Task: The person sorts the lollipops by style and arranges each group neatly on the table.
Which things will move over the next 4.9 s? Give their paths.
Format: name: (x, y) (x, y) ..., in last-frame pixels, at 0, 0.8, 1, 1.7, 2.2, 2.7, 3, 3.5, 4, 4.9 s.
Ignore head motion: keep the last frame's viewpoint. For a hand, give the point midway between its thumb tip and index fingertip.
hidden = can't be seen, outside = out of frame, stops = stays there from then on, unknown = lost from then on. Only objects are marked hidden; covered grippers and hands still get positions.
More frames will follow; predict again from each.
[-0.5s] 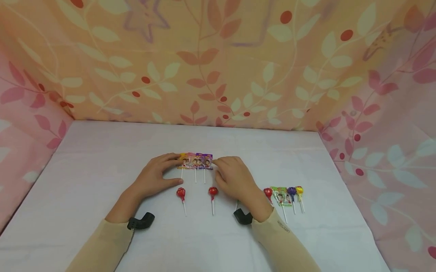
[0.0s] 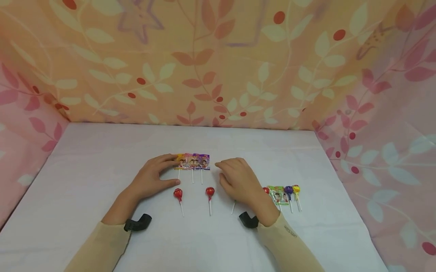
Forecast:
right hand: (217, 170) (224, 171) (228, 173) (243, 175) (254, 176) (262, 178) (266, 181) (272, 187) (273, 194) (274, 194)

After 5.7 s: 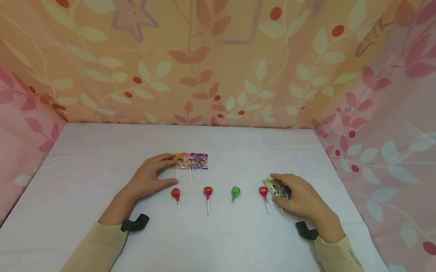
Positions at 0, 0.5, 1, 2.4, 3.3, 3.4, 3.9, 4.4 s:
flat lollipop in green wrapper: (276, 189) (274, 184) (269, 177) (250, 163) (234, 157) (232, 156) (225, 154) (216, 155)
right hand: (272, 188) (271, 183) (268, 177) (247, 162) (231, 155) (228, 155) (222, 153) (212, 153)

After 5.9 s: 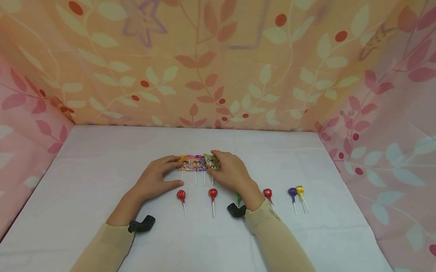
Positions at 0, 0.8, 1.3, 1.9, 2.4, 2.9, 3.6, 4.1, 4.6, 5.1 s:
round red lollipop: (213, 194) (213, 194) (213, 194) (213, 194) (213, 194) (213, 194) (213, 196) (212, 196) (211, 195) (203, 192)
left hand: (182, 174) (182, 174) (182, 174) (181, 174) (185, 184) (186, 200) (184, 205) (180, 205) stops
right hand: (208, 161) (208, 163) (207, 162) (205, 169) (203, 177) (207, 188) (211, 203) (209, 204) (208, 204) (200, 201)

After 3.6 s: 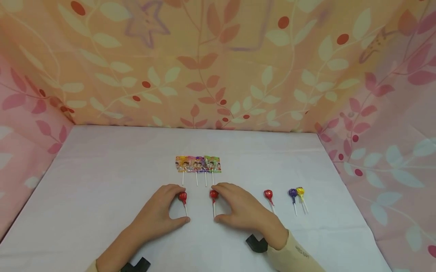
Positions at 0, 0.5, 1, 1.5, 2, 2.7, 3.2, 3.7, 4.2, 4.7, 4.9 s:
round red lollipop: (214, 196) (213, 197) (213, 196) (205, 193) (192, 193) (188, 196) stops
right hand: (212, 204) (211, 205) (209, 205) (202, 201) (189, 202) (184, 206) (184, 206) (184, 206) (187, 208) (200, 208) (207, 207)

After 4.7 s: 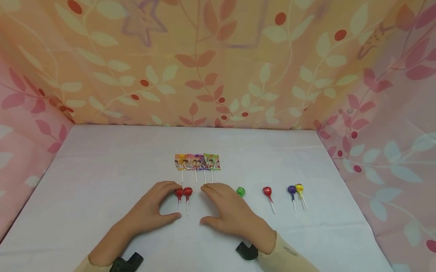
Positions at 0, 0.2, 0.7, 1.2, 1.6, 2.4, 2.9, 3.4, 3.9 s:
round green lollipop: (240, 192) (240, 192) (240, 192) (240, 192) (240, 194) (234, 196) (226, 193) (212, 192) (203, 191)
right hand: (199, 205) (206, 205) (223, 202) (233, 202) (234, 201) (229, 203) (220, 201) (207, 199) (198, 199)

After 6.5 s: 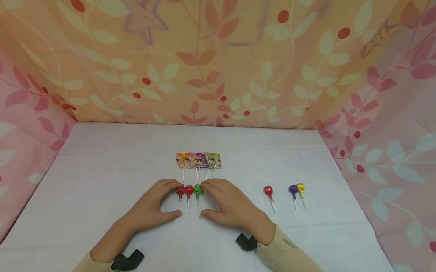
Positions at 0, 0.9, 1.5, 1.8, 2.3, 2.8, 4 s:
right hand: (199, 200) (221, 197) (240, 198) (250, 198) (262, 199) (269, 201) (265, 200)

